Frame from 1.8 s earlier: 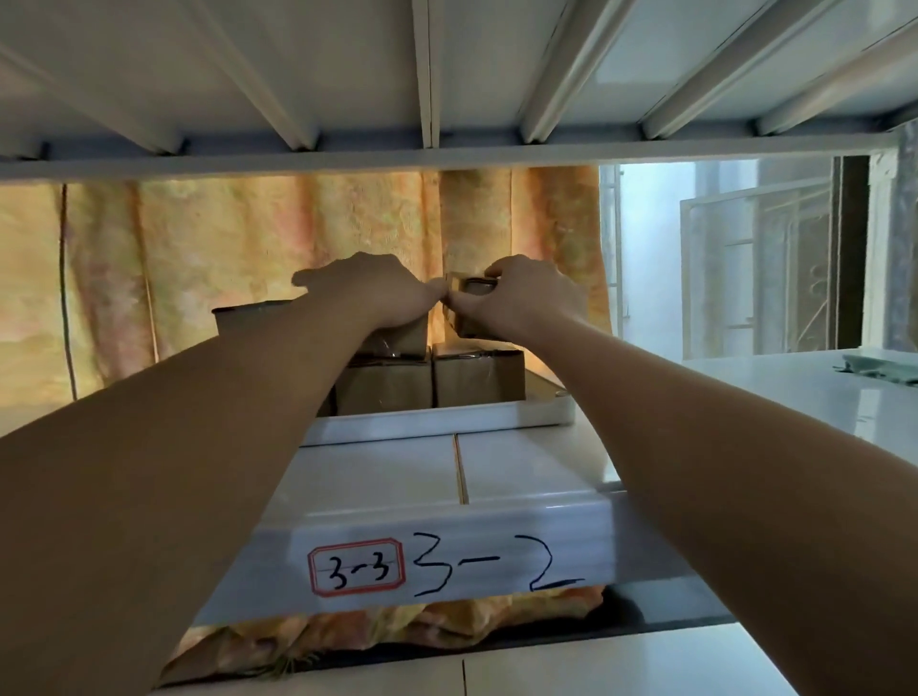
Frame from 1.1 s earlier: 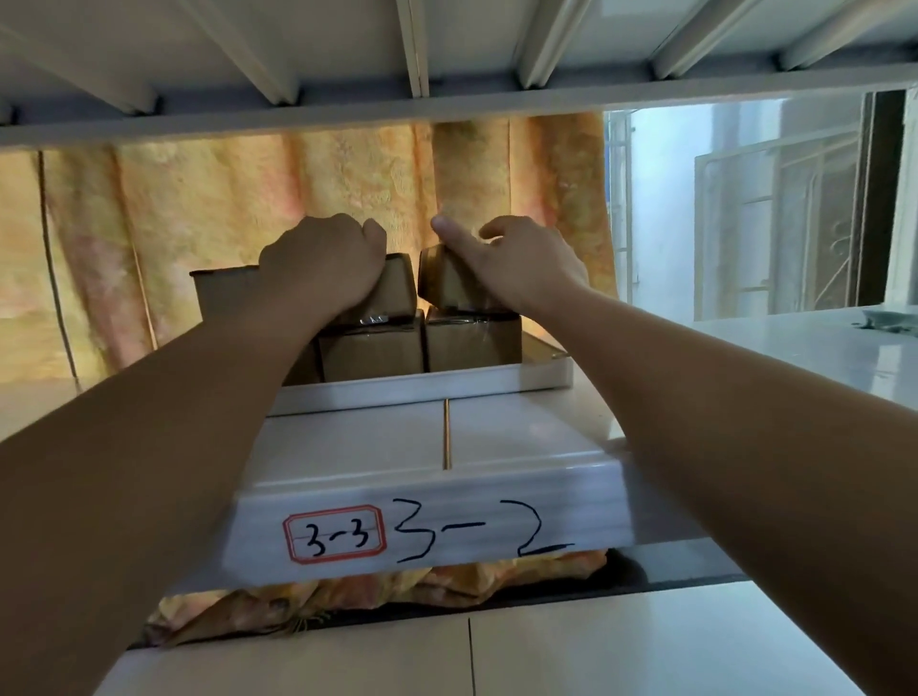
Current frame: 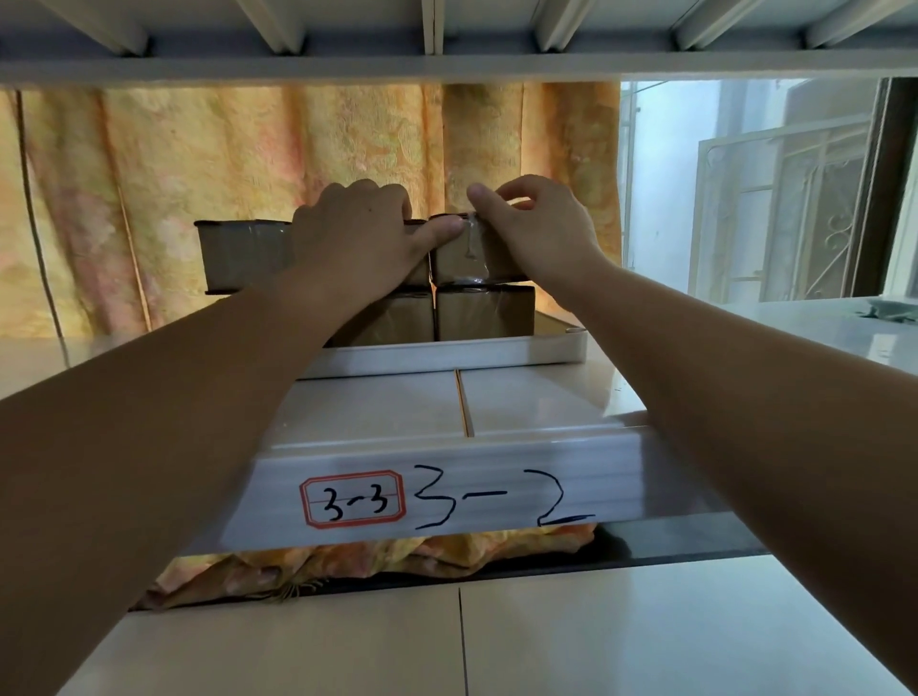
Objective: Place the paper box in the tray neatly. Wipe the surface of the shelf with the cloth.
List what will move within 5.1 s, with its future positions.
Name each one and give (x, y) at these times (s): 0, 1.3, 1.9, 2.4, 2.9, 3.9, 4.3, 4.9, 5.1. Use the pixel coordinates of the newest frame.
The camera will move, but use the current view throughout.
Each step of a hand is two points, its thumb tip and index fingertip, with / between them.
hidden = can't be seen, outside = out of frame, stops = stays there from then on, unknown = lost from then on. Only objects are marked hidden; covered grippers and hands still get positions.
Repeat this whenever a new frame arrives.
green cleaning cloth: (897, 311) (897, 311) (897, 311) (897, 311) (897, 311) (897, 311) (802, 335) (685, 352) (684, 366)
left hand: (460, 214)/(402, 221) (466, 204)/(453, 177) (501, 177)/(513, 154) (781, 240)/(773, 241) (806, 273)/(806, 274) (770, 276)/(761, 282) (740, 291)/(732, 304) (673, 246)/(666, 254) (670, 274)/(664, 277)
right hand: (470, 178)/(491, 189) (521, 162)/(521, 200) (528, 134)/(514, 148) (739, 271)/(735, 259) (901, 322)/(915, 334) (792, 308)/(773, 314) (812, 324)/(817, 343) (678, 345)/(681, 343) (656, 350)/(668, 360)

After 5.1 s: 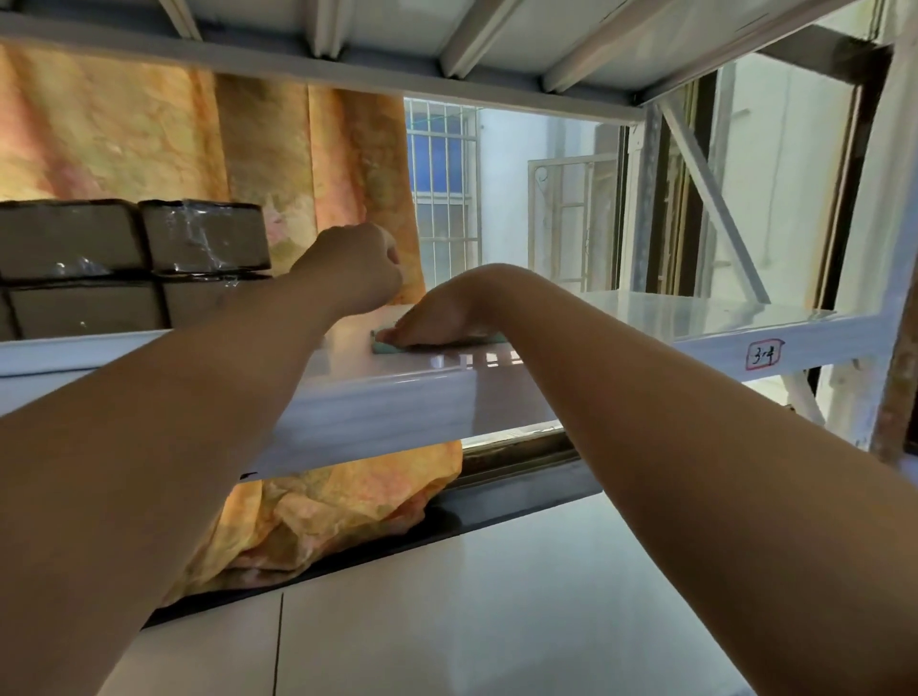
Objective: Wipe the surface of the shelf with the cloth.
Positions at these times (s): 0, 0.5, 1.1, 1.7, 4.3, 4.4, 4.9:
green cleaning cloth: (409, 346) (402, 343) (480, 344) (557, 320) (563, 306) (568, 307) (590, 311)
left hand: (394, 267)/(399, 271) (412, 277)/(422, 285) (491, 296)/(510, 308) (484, 305)/(485, 315) (421, 330)/(406, 323) (424, 330)/(409, 326) (429, 329)/(423, 327)
right hand: (378, 332)/(411, 343) (389, 327)/(384, 324) (463, 332)/(468, 340) (545, 309)/(549, 317) (558, 300)/(584, 306) (566, 300)/(591, 306) (588, 298)/(609, 305)

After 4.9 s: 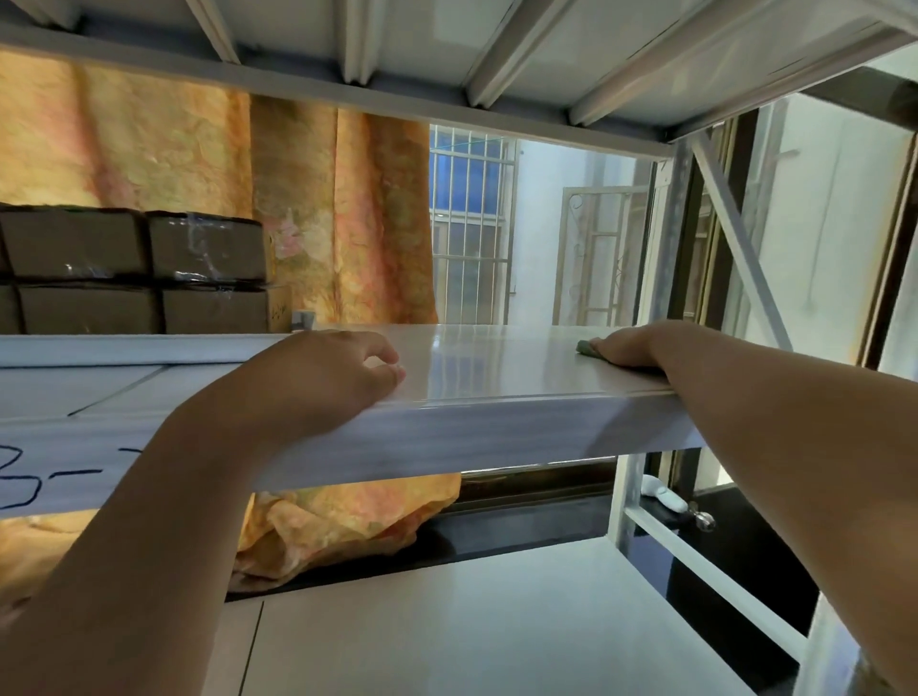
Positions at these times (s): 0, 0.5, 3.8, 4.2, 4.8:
green cleaning cloth: (592, 349) (594, 361) (565, 341) (596, 346) (610, 364)
right hand: (589, 336)/(614, 344) (566, 355)/(601, 347) (558, 326)/(569, 334) (598, 334)/(605, 339) (590, 352)/(599, 352)

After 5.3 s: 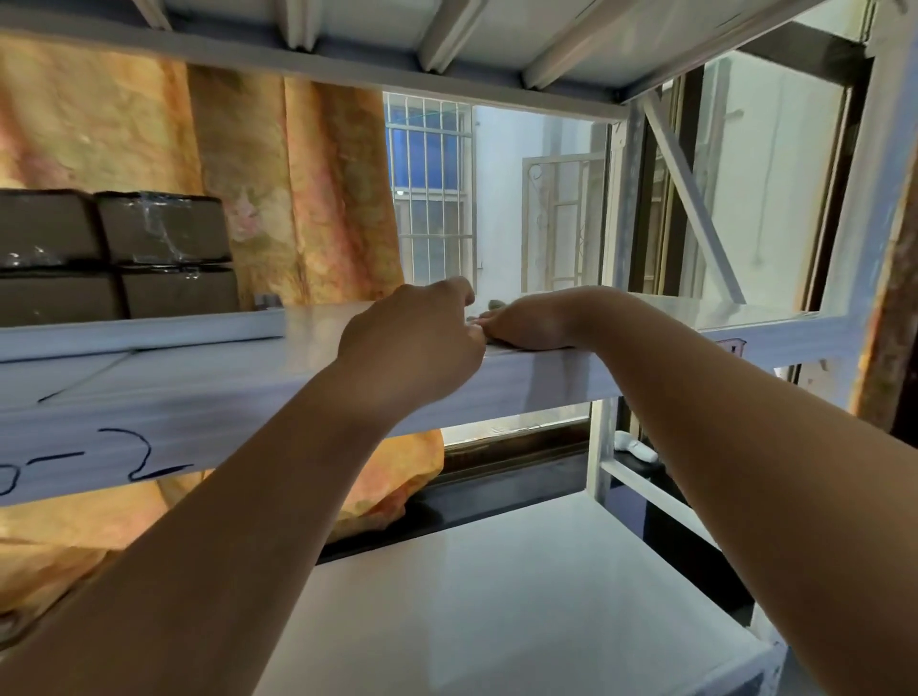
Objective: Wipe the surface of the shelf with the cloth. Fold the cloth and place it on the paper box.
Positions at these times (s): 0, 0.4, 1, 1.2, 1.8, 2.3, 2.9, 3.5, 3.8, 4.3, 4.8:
green cleaning cloth: (495, 330) (344, 371) (335, 352) (360, 352) (356, 359) (360, 298) (350, 234) (274, 236) (240, 246) (228, 219) (229, 211)
left hand: (477, 314)/(480, 286) (317, 284)/(341, 290) (351, 372)/(339, 281) (333, 402)/(337, 298) (189, 401)/(207, 390) (160, 245)/(187, 235) (205, 180)/(218, 180) (219, 152)/(258, 157) (151, 92)/(239, 168) (159, 110)/(194, 119) (154, 204)/(180, 166)
right hand: (463, 321)/(472, 332) (323, 350)/(307, 374) (354, 273)/(326, 285) (393, 314)/(410, 340) (459, 347)/(453, 355) (481, 214)/(455, 217) (430, 164)/(427, 175) (249, 171)/(211, 124) (180, 201)/(165, 175) (247, 188)/(221, 205) (277, 206)/(234, 167)

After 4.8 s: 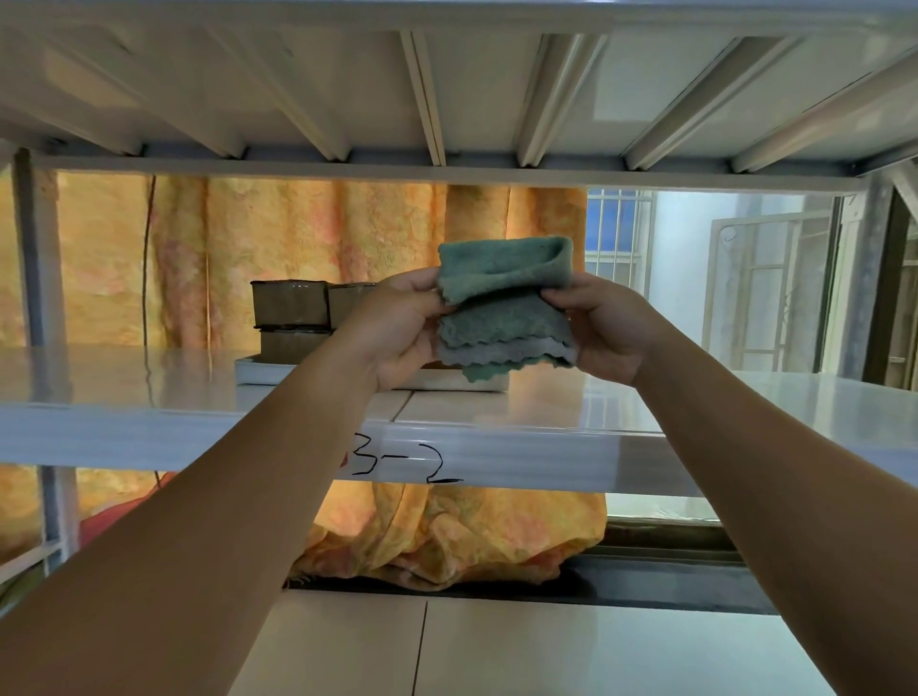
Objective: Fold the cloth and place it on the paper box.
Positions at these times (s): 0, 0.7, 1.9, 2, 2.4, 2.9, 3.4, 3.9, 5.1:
green cleaning cloth: (505, 306) (511, 331) (460, 307) (458, 320) (455, 341) (456, 347) (463, 354) (464, 356) (446, 325)
left hand: (466, 302)/(486, 279) (479, 327)/(488, 289) (447, 290)/(439, 282) (442, 307)/(436, 300) (440, 338)/(427, 322) (433, 337)/(426, 328) (455, 347)/(435, 324) (440, 354)/(456, 341) (431, 290)/(429, 294)
right hand: (535, 302)/(508, 275) (547, 326)/(563, 314) (482, 314)/(488, 284) (476, 326)/(486, 305) (477, 342)/(498, 319) (480, 342)/(493, 330) (478, 361)/(490, 342) (483, 350)/(484, 355) (454, 350)/(444, 294)

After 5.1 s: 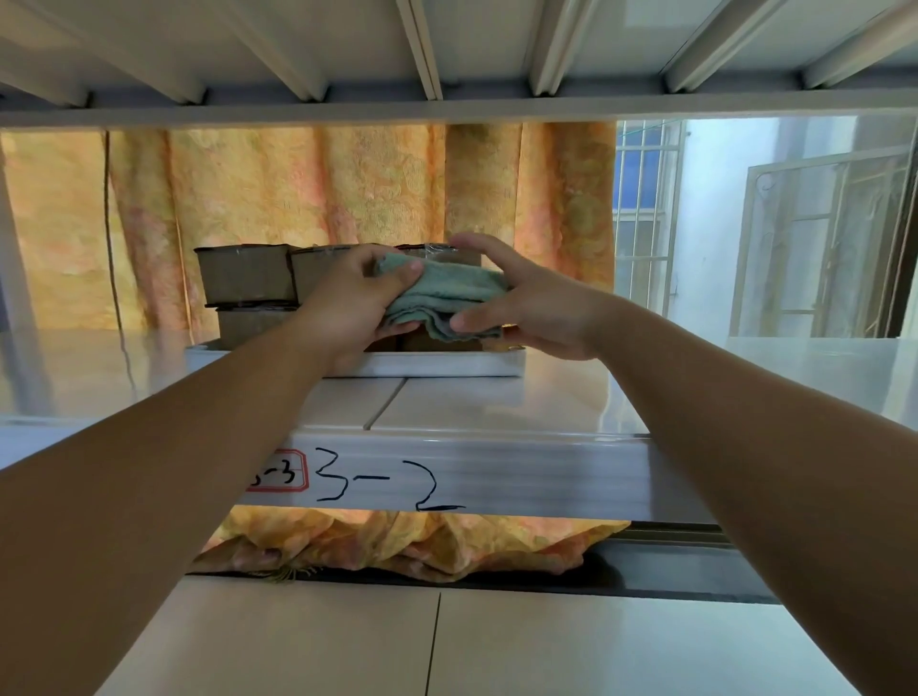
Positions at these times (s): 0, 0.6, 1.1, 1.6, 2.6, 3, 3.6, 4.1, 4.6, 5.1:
green cleaning cloth: (442, 294) (476, 275) (476, 297) (471, 315) (470, 339) (446, 314) (474, 234) (471, 226) (456, 227) (460, 264)
left hand: (420, 250)/(419, 255) (444, 281)/(457, 262) (452, 297)/(465, 274) (437, 296)/(457, 281) (440, 275)/(454, 283) (418, 261)/(447, 246) (427, 240)/(462, 261) (421, 256)/(442, 240) (394, 238)/(424, 210) (396, 268)/(400, 272)
right hand: (452, 327)/(438, 254) (508, 216)/(495, 247) (474, 269)/(474, 252) (483, 272)/(502, 256) (459, 284)/(444, 271) (466, 257)/(470, 308) (498, 229)/(470, 205) (507, 231)/(492, 189) (505, 241)/(485, 190) (528, 271)/(528, 252)

